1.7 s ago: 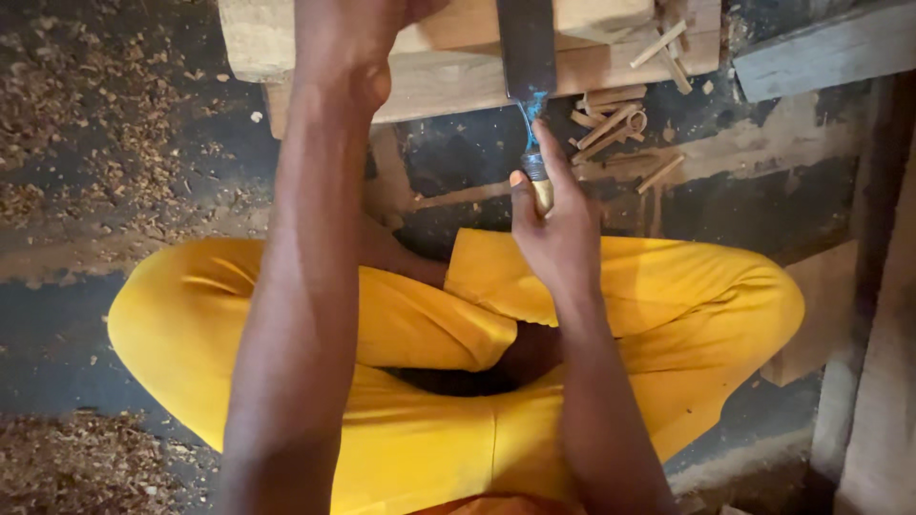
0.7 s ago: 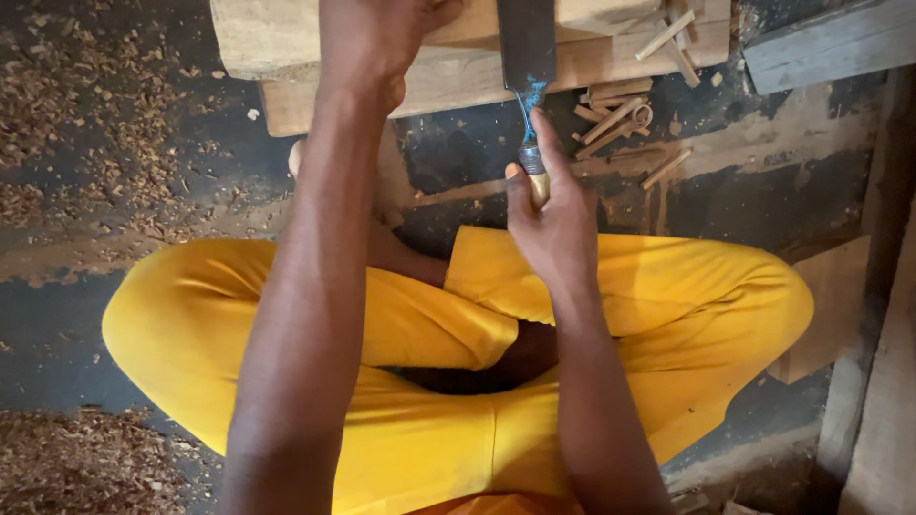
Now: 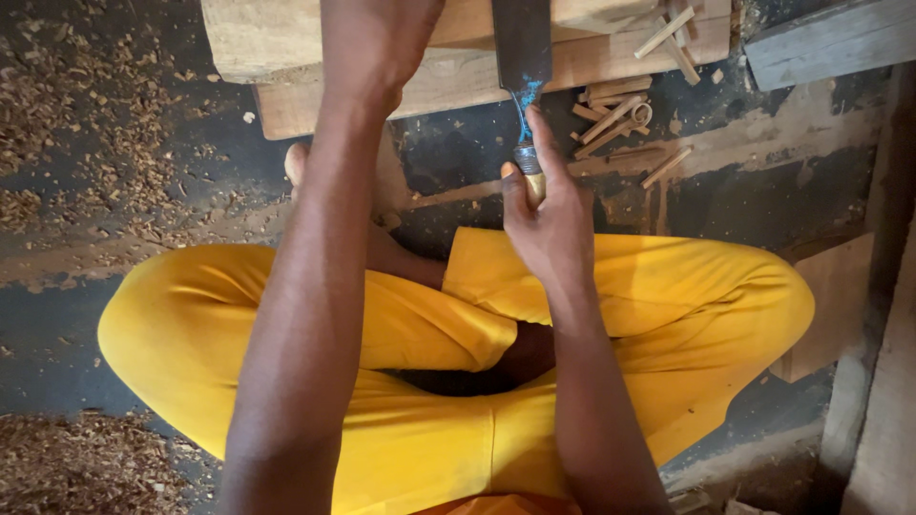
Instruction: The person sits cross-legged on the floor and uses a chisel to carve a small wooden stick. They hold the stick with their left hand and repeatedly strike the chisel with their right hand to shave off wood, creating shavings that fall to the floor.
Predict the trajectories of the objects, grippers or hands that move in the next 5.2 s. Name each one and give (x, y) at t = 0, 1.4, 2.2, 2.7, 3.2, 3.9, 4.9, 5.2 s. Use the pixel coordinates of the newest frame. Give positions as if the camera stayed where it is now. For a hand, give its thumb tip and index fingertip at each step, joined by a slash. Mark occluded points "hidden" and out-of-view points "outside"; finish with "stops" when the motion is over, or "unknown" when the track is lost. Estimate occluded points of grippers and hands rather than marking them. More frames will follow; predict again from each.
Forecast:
wide chisel with blue neck and wooden handle: (525, 106) (683, 131) (768, 130) (756, 138) (761, 141) (728, 133) (702, 123) (697, 129)
thin tapered wooden stick: hidden (443, 91) (439, 149) stops
small pale wooden stick: (610, 119) (610, 119) (610, 119) (610, 119) (606, 110) (507, 25) outside outside
left hand: outside (437, 100)/(425, 82) (397, 76)/(422, 59) (435, 121)/(417, 118) (559, 143)/(556, 133) (481, 68)/outside outside outside
right hand: (509, 175)/(538, 104) (670, 189)/(692, 149) (741, 186)/(764, 154) (726, 197)/(750, 168) (730, 196)/(755, 165) (710, 191)/(734, 160) (695, 186)/(715, 156) (692, 185)/(715, 155)

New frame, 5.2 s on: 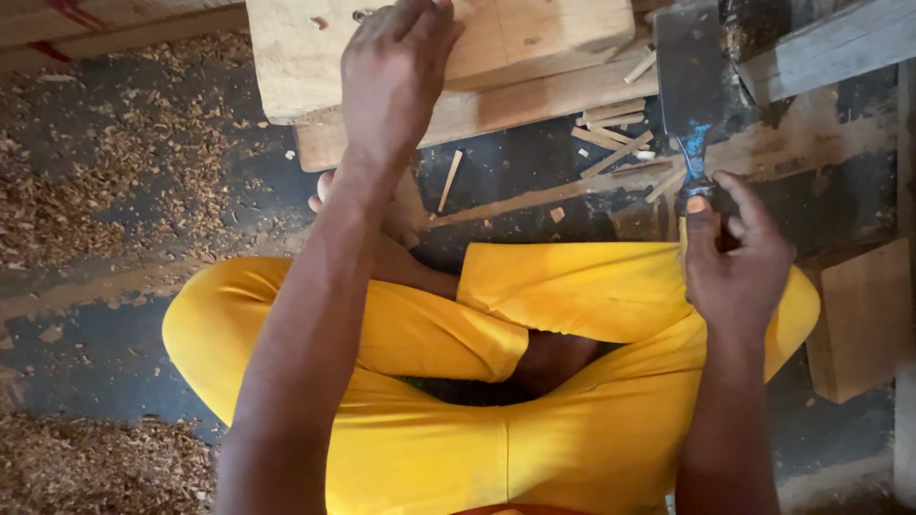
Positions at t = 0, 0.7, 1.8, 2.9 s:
wide chisel with blue neck and wooden handle: (693, 152) (682, 157) (673, 158) (654, 157)
small pale wooden stick: (429, 27) (447, 26) (460, 29) hidden
left hand: (458, 28)/(445, 15) outside unknown
right hand: (692, 205)/(714, 175) (687, 209)/(709, 181) (684, 207)/(704, 182) (666, 211)/(681, 184)

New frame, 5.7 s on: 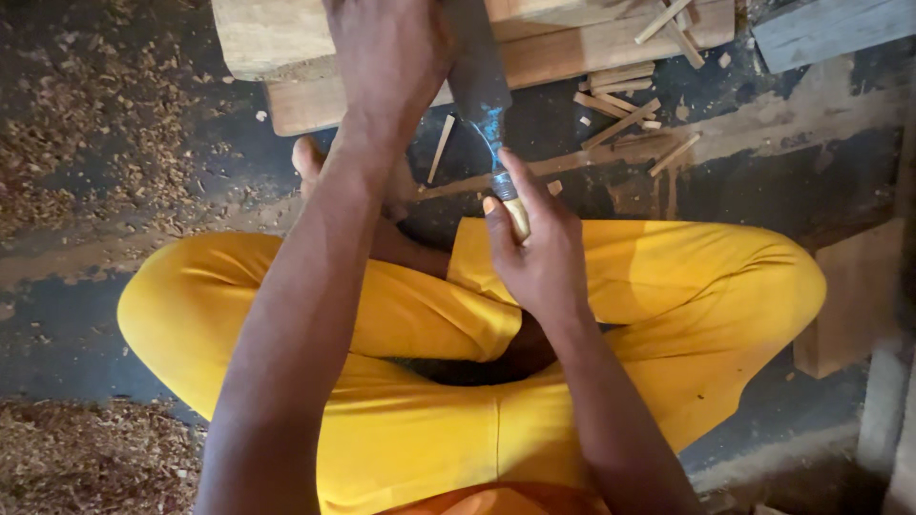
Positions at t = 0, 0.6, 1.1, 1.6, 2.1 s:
wide chisel with blue neck and wooden handle: (492, 134) (496, 131) (504, 124) (496, 108) (474, 70)
right hand: (492, 202)/(504, 149) (497, 196)/(506, 147) (507, 185)/(515, 141) (512, 190)/(521, 193) (468, 118)/(471, 114)

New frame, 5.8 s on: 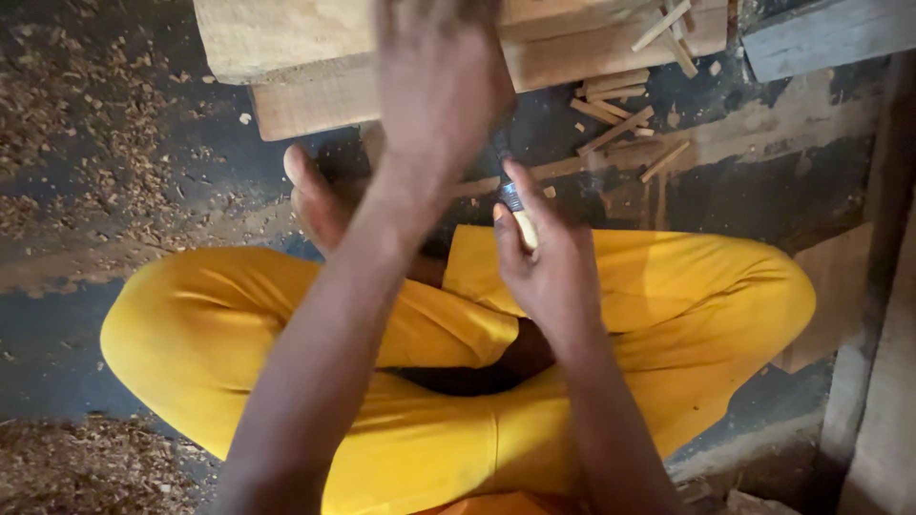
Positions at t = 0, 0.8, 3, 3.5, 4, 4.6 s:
wide chisel with blue neck and wooden handle: (501, 143) hidden (529, 144) (497, 143) (490, 134) (468, 92)
left hand: (475, 58)/(487, 18) outside unknown
right hand: (498, 213)/(511, 164) (466, 114)/(476, 87) (522, 214)/(538, 170) (495, 213)/(507, 166) (487, 202)/(499, 150) (462, 122)/(473, 68)

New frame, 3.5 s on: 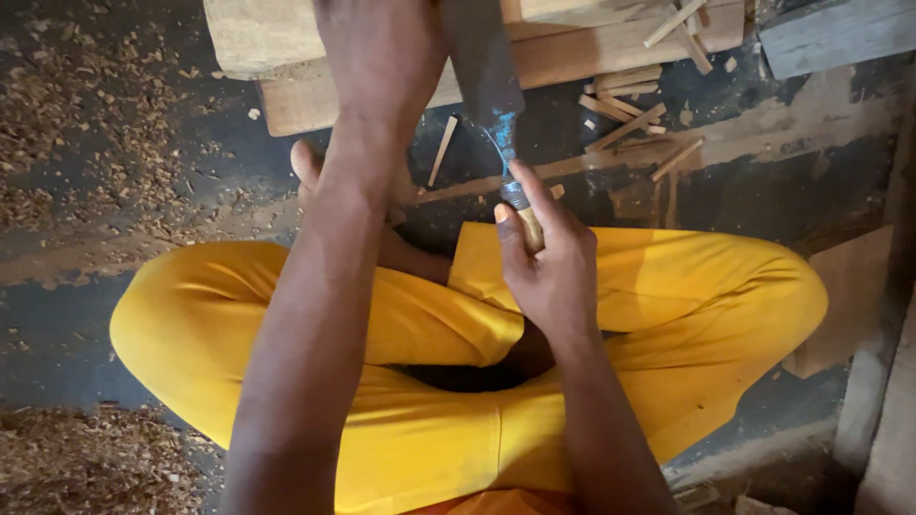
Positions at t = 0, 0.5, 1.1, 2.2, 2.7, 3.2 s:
wide chisel with blue neck and wooden handle: (504, 139) (496, 130) (475, 87) (510, 134) (504, 166) hidden
right hand: (500, 209)/(513, 161) (493, 198)/(505, 145) (469, 116)/(481, 62) (509, 207)/(520, 154) (491, 192)/(497, 151) (462, 94)/(465, 42)

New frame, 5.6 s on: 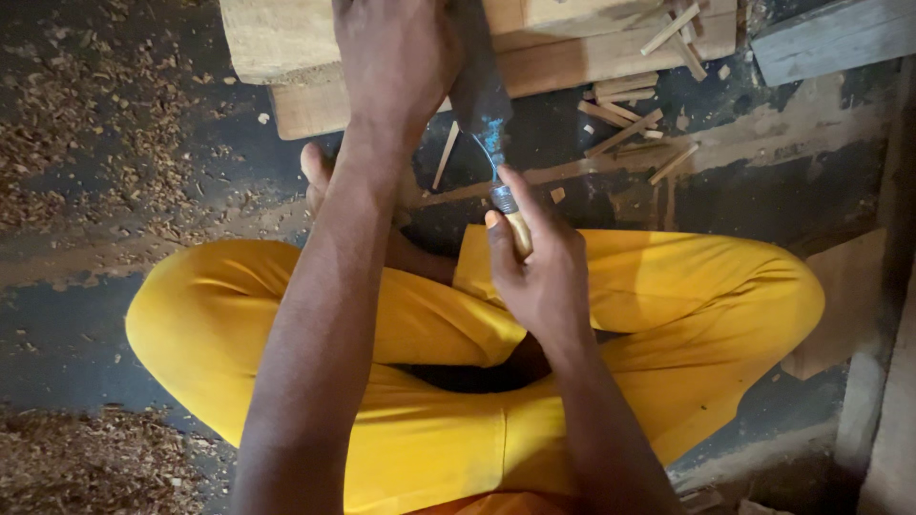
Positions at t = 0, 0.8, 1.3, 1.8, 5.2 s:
wide chisel with blue neck and wooden handle: (492, 143) (496, 141) (494, 143) (461, 83) (503, 142)
right hand: (495, 223)/(503, 168) (493, 219)/(504, 166) (487, 213)/(496, 157) (466, 161)/(485, 154) (498, 210)/(508, 163)

